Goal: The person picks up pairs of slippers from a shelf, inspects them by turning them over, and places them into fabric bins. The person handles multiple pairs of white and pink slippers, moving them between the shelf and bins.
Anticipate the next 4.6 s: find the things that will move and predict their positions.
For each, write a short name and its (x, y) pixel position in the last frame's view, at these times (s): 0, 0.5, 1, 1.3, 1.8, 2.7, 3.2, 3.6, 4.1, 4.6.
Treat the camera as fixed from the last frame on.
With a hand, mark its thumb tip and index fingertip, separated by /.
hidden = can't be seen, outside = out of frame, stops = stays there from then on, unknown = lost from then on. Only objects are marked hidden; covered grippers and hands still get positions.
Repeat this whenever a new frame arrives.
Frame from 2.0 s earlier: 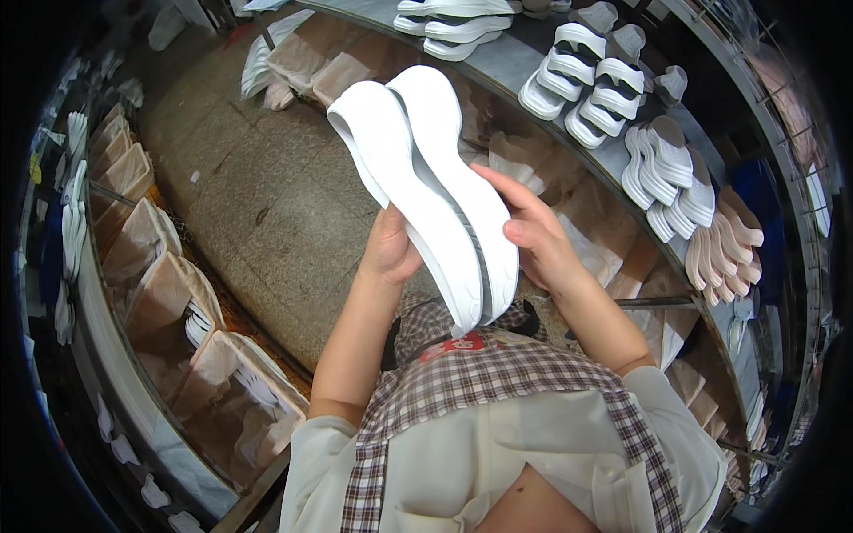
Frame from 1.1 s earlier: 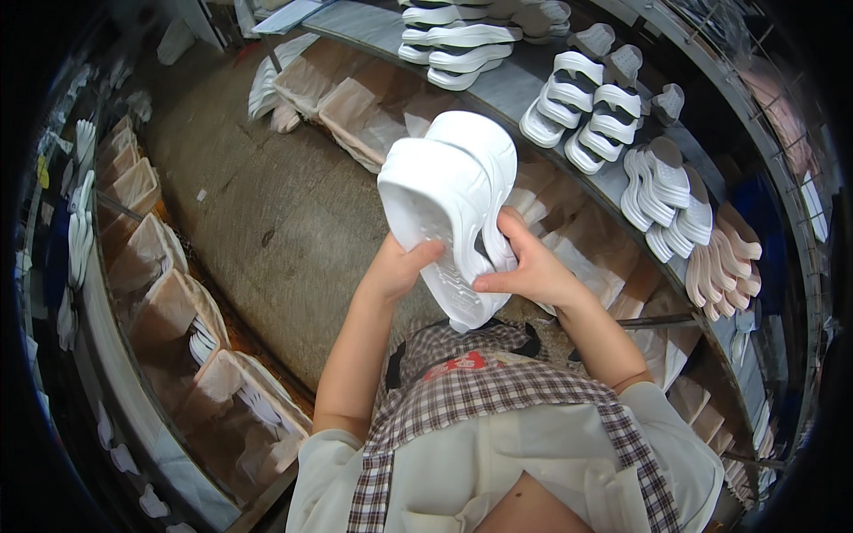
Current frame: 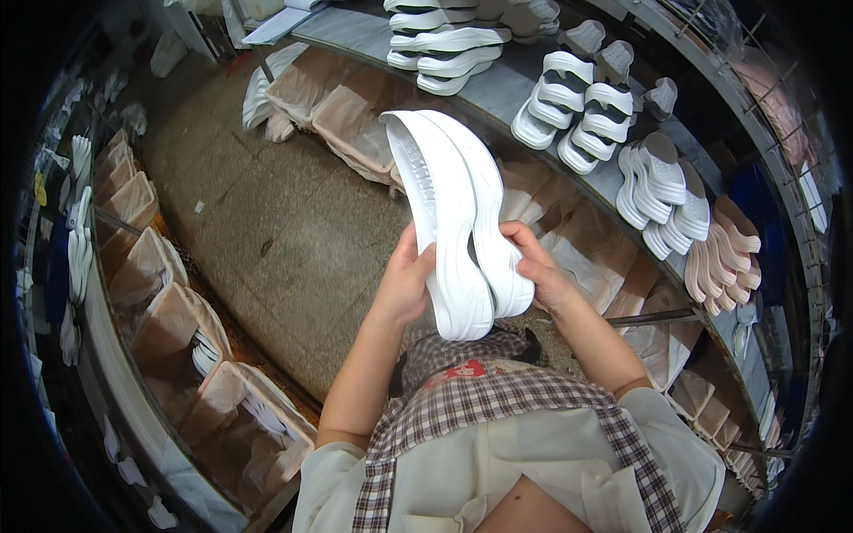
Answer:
white sole with grey tread: (444, 227) (450, 226) (381, 239) (383, 245) (390, 239) (439, 216) (444, 225) (555, 216) (472, 216) (297, 273)
white sole with grey tread: (488, 213) (494, 210) (521, 180) (526, 189) (429, 229) (480, 206) (488, 219) (595, 248) (510, 243) (326, 283)
stack of white soles: (684, 213) (684, 213) (684, 213) (684, 213) (684, 213) (684, 213) (683, 233) (670, 280) (586, 277) (379, 285)
left hand: (443, 242)/(437, 212) (450, 248)/(440, 206) (368, 232)/(404, 224) (371, 229)/(405, 221) (407, 222)/(446, 204) (422, 220)/(453, 200) (428, 216)/(466, 207) (554, 229)/(560, 222) (509, 230)/(527, 224) (319, 270)/(335, 250)
right hand: (519, 261)/(488, 232) (517, 277)/(498, 237) (580, 210)/(525, 188) (585, 212)/(534, 193) (512, 253)/(472, 227) (666, 253)/(657, 248) (661, 275)/(654, 268) (640, 326)/(637, 312) (552, 344)/(591, 312) (439, 303)/(441, 273)

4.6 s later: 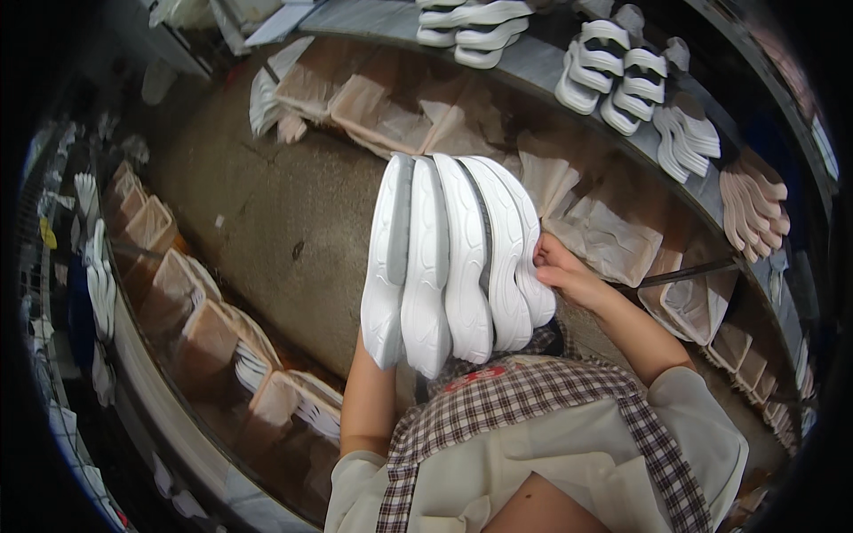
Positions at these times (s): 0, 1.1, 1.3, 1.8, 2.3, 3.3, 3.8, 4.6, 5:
white sole with grey tread: (385, 260) (480, 188) (477, 195) (482, 193) (503, 199) stops
white sole with grey tread: (426, 264) (487, 182) (486, 189) (491, 190) (509, 191) stops
stack of white soles: (496, 256) (498, 169) (500, 177) (517, 177) stops
left hand: (409, 253)/(417, 231) (509, 182)/(493, 171) (505, 207)/(490, 194) (498, 237)/(486, 232) (499, 241)/(486, 237) (462, 275)/(444, 255) (506, 263)/(491, 230) (542, 252)/(523, 221) (556, 210)/(542, 177)
right hand: (532, 270)/(523, 242) (499, 167)/(506, 152) (502, 182)/(509, 161) (465, 188)/(460, 179) (489, 190)/(485, 175) (528, 217)/(532, 217) (720, 119)/(723, 114) (699, 65)/(691, 64) (739, 111)/(729, 101)

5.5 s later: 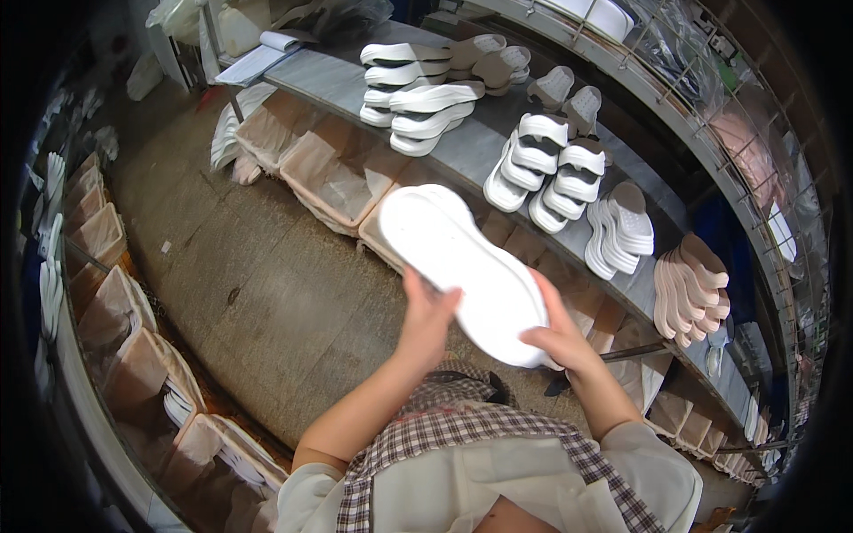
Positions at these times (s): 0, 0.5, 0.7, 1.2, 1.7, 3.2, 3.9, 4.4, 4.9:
white sole with grey tread: (460, 277) (389, 319) (387, 320) (369, 310) (361, 313) (359, 311) (382, 298) (332, 318) (337, 312)
white sole with grey tread: (467, 227) (419, 317) (418, 318) (411, 297) (411, 293) (418, 293) (423, 279) (463, 248) (446, 264)
left hand: (461, 293)/(421, 253) (388, 304)/(417, 302) (391, 311)/(416, 301) (359, 301)/(385, 281) (366, 315)/(389, 280) (370, 294)/(373, 265) (388, 300)/(361, 261) (314, 309)/(357, 290) (339, 301)/(372, 279)
right hand: (531, 337)/(529, 273) (409, 284)/(391, 273) (409, 284)/(388, 275) (438, 295)/(408, 275) (454, 329)/(416, 287) (442, 303)/(429, 279) (447, 337)/(431, 294) (527, 270)/(464, 256) (519, 291)/(453, 269)

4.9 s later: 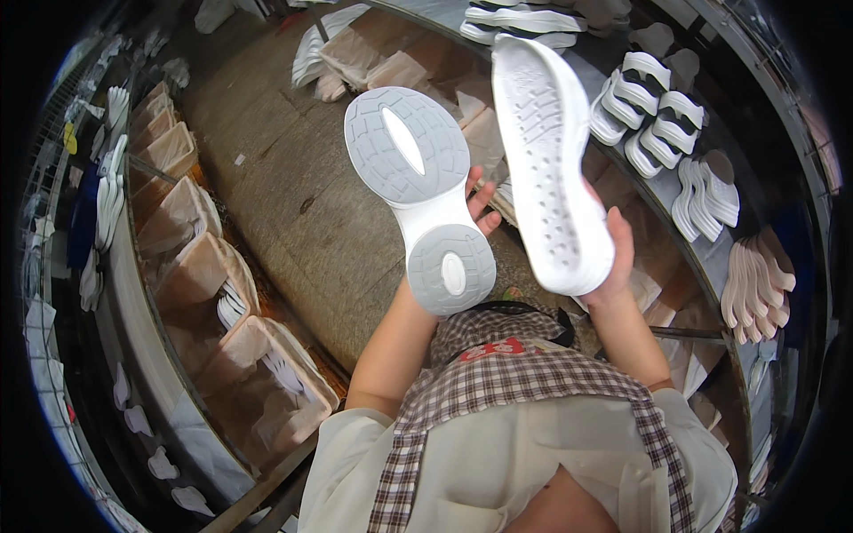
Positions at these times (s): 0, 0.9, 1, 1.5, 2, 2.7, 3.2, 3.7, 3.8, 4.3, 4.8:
white sole with grey tread: (426, 200) (441, 197) (443, 196) (479, 200) (490, 208) (496, 229) (417, 292) (420, 326) (422, 322) (534, 157) (537, 142)
white sole with grey tread: (549, 167) (463, 193) (477, 198) (511, 195) (514, 211) (479, 190) (426, 299) (425, 334) (427, 330) (532, 164) (531, 150)
stack of white soles: (705, 195) (705, 195) (705, 195) (705, 195) (705, 205) (629, 253) (458, 329) (445, 357) (448, 352) (524, 180) (518, 164)
left hand: (431, 188)/(469, 171) (451, 182)/(497, 174) (463, 181)/(505, 180) (494, 165)/(481, 151) (488, 203)/(506, 204) (483, 229)/(464, 200) (430, 288)/(437, 252) (418, 327)/(440, 300) (413, 313)/(433, 298) (406, 307)/(406, 309) (478, 326)/(479, 328)
right hand: (620, 206)/(554, 175) (748, 230)/(749, 224) (755, 230)/(759, 227) (728, 162)/(717, 162) (718, 176)/(709, 175) (676, 224)/(662, 215) (512, 294)/(500, 273) (486, 330)/(476, 314) (487, 326)/(476, 313) (557, 189)/(570, 175) (539, 178)/(549, 163)

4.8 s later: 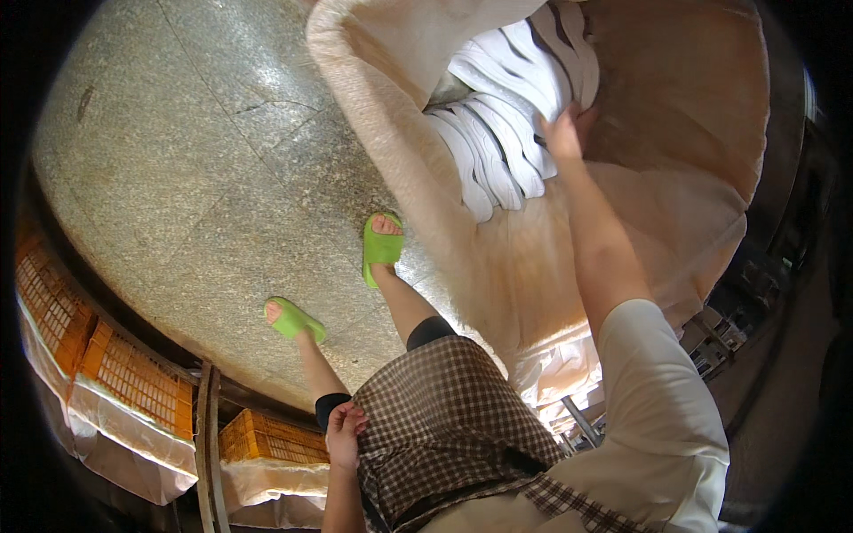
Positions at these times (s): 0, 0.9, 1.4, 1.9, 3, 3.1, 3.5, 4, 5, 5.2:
white sole with grey tread: (576, 53) (553, 43) hidden hidden hidden hidden hidden hidden hidden hidden
white sole with grey tread: (554, 57) (531, 55) hidden hidden hidden hidden hidden hidden hidden hidden
stack of white soles: (513, 69) (495, 75) (528, 108) stops
stack of pink soles: (671, 469) (671, 469) (671, 469) (671, 469) (664, 465) (660, 473) (654, 491) outside (550, 464) (580, 371)
left hand: (351, 410)/(352, 406) (336, 405)/(337, 400) (221, 459)/(216, 449) (332, 531)/(327, 522) (641, 491)/(635, 478) (645, 499)/(643, 485) (642, 511)/(643, 492) outside (465, 519)/(479, 493) (443, 467)/(445, 449)
right hand: (538, 118)/(573, 102) (533, 70)/(560, 79) (459, 497)/(461, 489) outside (702, 450)/(702, 438) (699, 457)/(697, 445) (677, 494)/(680, 470) outside/(585, 523) (563, 496)/(555, 457) (586, 408)/(595, 374)

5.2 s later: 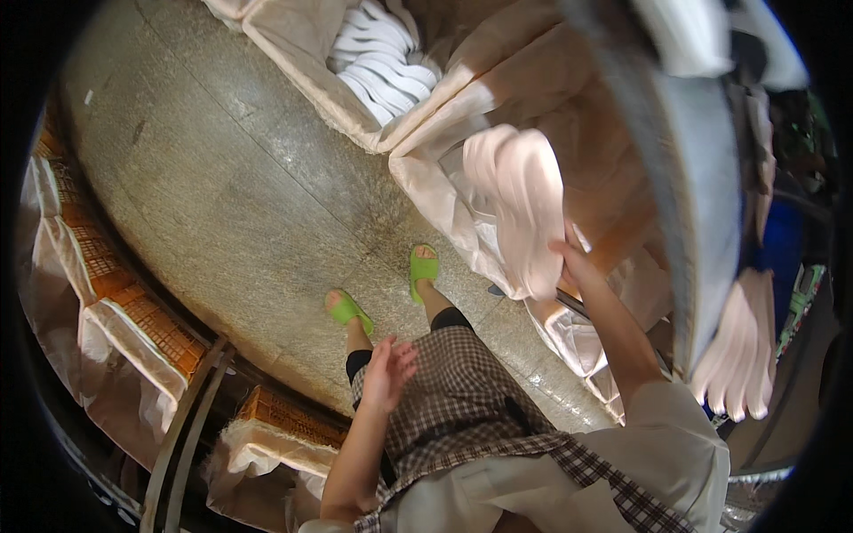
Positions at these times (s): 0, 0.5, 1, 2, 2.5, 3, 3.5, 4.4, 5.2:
stack of pink soles: (520, 207) (459, 166) (460, 168) (469, 171) (457, 172) (458, 165) (477, 173) stops
left hand: (383, 342)/(394, 334) (388, 360)/(393, 358) (390, 352)/(395, 352) (392, 358)/(395, 358) (390, 356)/(394, 354) (383, 357)/(387, 355) (323, 345)/(324, 341) (400, 312)/(404, 316) (407, 328)/(406, 326)
right hand: (548, 246)/(547, 212) (465, 188)/(482, 162) (460, 191)/(481, 157) (487, 148)/(496, 152) (460, 158)/(478, 134) (460, 143)/(487, 131) (488, 396)/(483, 384) (753, 180)/(751, 174) (741, 158)/(740, 150)

